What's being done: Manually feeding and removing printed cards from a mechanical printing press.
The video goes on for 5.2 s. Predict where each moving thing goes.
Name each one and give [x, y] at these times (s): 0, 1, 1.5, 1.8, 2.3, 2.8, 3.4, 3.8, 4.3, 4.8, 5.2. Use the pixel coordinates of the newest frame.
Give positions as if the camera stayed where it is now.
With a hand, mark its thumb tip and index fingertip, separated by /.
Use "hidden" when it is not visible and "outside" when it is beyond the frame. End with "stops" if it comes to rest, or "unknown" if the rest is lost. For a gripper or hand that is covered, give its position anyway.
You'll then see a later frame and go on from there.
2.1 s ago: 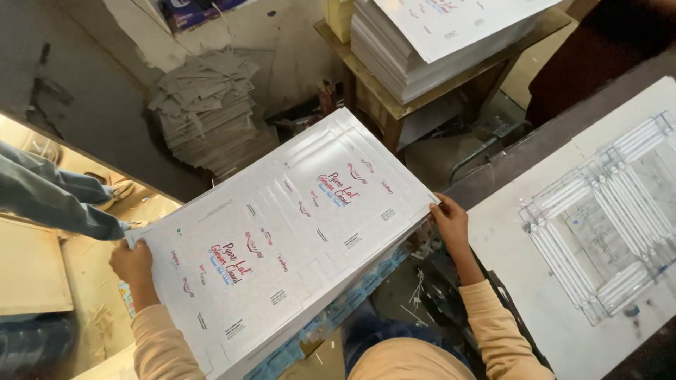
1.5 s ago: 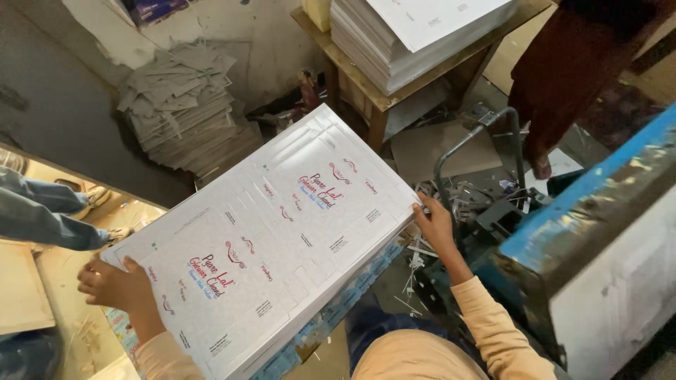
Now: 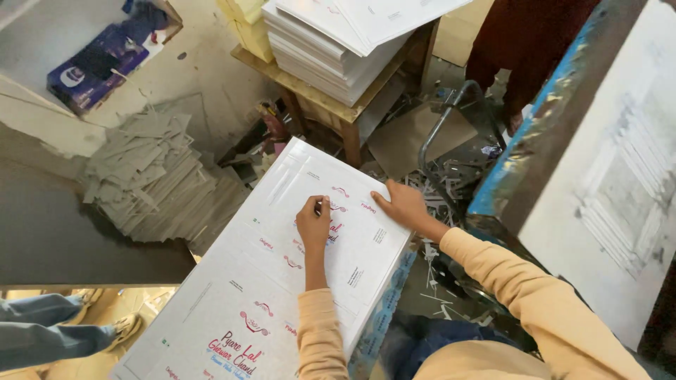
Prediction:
printed white card sheet: hidden outside outside outside outside outside outside outside [629, 161] [567, 214] [321, 346]
left hand: [327, 198]/[326, 202] [331, 203]/[328, 202] [327, 205]/[325, 203] [334, 212]/[331, 211] [331, 222]/[327, 217] [332, 223]/[328, 219] [344, 232]/[337, 226] outside/[659, 356] [508, 191]/[505, 203] [408, 163]/[405, 157] outside
right hand: [374, 194]/[391, 192] [374, 193]/[389, 191] [373, 195]/[387, 191] [375, 195]/[385, 191] [370, 187]/[383, 185] [369, 183]/[382, 181] [453, 298]/[452, 292] [479, 333]/[481, 313] [510, 330]/[505, 320] [531, 264]/[496, 258] [420, 229]/[417, 218]

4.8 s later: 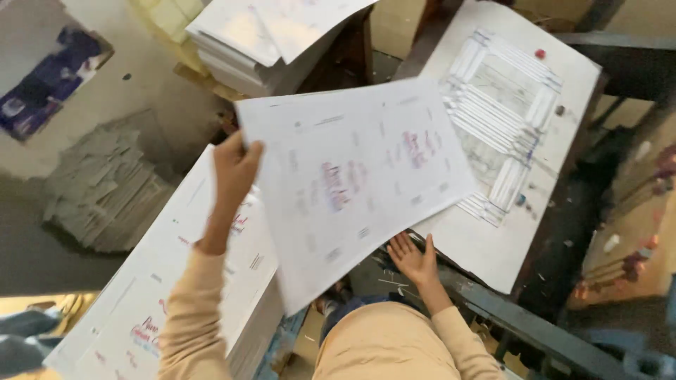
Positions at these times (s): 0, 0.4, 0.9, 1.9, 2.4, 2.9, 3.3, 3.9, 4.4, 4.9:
printed white card sheet: [359, 174] [113, 289] [87, 296] [382, 236] [382, 236] [382, 236] [382, 236] hidden hidden hidden
printed white card sheet: hidden [532, 170] [532, 170] [532, 170] [532, 170] [532, 170] [536, 153] [246, 229] [199, 304] [202, 305]
left hand: [258, 146]/[258, 141] outside [37, 374]/[28, 378] [173, 231]/[163, 222] unknown
right hand: [429, 235]/[402, 233] [316, 209]/[317, 200] [307, 224]/[310, 214] [290, 234]/[297, 209] [314, 275]/[317, 260] [394, 323]/[396, 310] [414, 317]/[415, 308] [374, 237]/[361, 236] [324, 228]/[327, 214] [326, 224]/[328, 210]

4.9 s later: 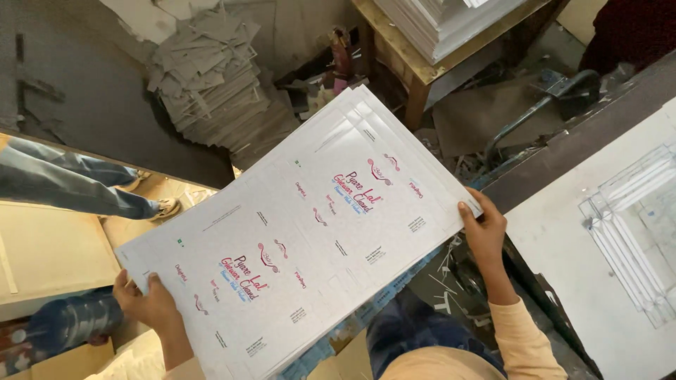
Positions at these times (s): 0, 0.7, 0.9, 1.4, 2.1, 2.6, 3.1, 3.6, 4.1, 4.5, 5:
printed white card sheet: [301, 234] [302, 229] [307, 233] [302, 227] [304, 223] [311, 239] [304, 235] [298, 248] [294, 236] [286, 224] [283, 238]
left hand: [155, 280]/[125, 275] [185, 259]/[150, 268] [189, 264]/[153, 274] [354, 97]/[322, 84] [342, 86]/[321, 79] [225, 210]/[203, 206] [212, 332]/[182, 345] [224, 354]/[213, 354] [186, 341]/[189, 335] [177, 284]/[175, 278] [180, 290]/[175, 290]
right hand: [459, 203]/[466, 188] [458, 205]/[470, 185] [457, 206]/[470, 184] [440, 214]/[455, 185] [457, 202]/[468, 186] [461, 205]/[468, 190] [468, 180]/[470, 172] [453, 179]/[469, 174] [455, 146]/[460, 140] [388, 138]/[413, 124] [401, 144]/[406, 139]

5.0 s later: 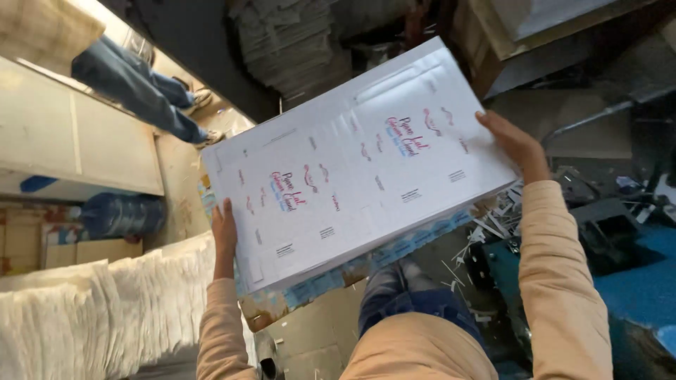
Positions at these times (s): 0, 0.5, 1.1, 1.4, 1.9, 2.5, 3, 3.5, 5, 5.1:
printed white card sheet: [343, 167] [351, 159] [405, 161] [405, 161] [405, 161] [405, 161] [405, 161] hidden hidden hidden
printed white card sheet: outside outside outside outside outside [671, 258] [591, 162] [319, 142] [395, 156] [395, 156]
left hand: [225, 196]/[218, 196] [215, 190]/[203, 192] outside [619, 222]/[606, 197] [600, 194]/[590, 185] [607, 180]/[595, 177] [408, 56]/[390, 57] [133, 119]/[117, 116] outside outside
right hand: [480, 110]/[481, 110] [497, 206]/[483, 193] [486, 289]/[496, 273] [486, 294]/[495, 280] [500, 293]/[510, 281] [506, 298]/[513, 288] [522, 245]/[495, 236] [516, 148]/[518, 140] [477, 275]/[477, 267] [486, 298]/[486, 292]

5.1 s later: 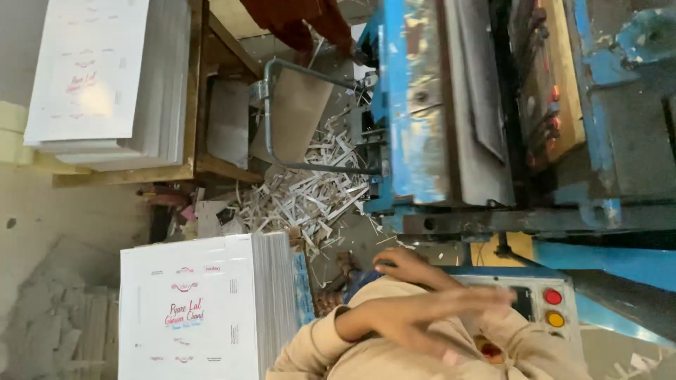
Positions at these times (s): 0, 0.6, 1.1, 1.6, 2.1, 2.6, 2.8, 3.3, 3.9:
printed white card sheet: [477, 74] [387, 60] [206, 292] outside outside [184, 379] [187, 374] [181, 376] [185, 366]
left hand: [454, 356]/[492, 301] [332, 160]/[329, 166] outside outside outside outside outside outside [110, 348]/[92, 360]
right hand: [376, 273]/[375, 266] [399, 243]/[395, 238] [342, 199]/[334, 206] [261, 218]/[255, 209] [257, 213]/[254, 205] [258, 214]/[261, 207] [260, 209]/[258, 206] [258, 210]/[255, 209] [253, 206]/[255, 202]

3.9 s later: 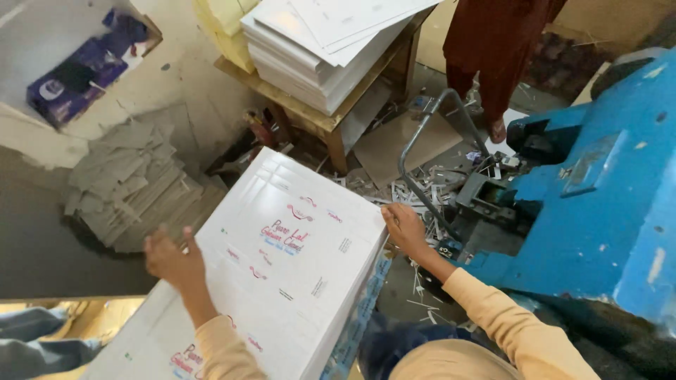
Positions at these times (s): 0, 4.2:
printed white card sheet: [243, 296] [281, 231]
left hand: [187, 228]/[166, 225] [280, 217]/[290, 224]
right hand: [386, 206]/[386, 204] [333, 290]/[324, 267]

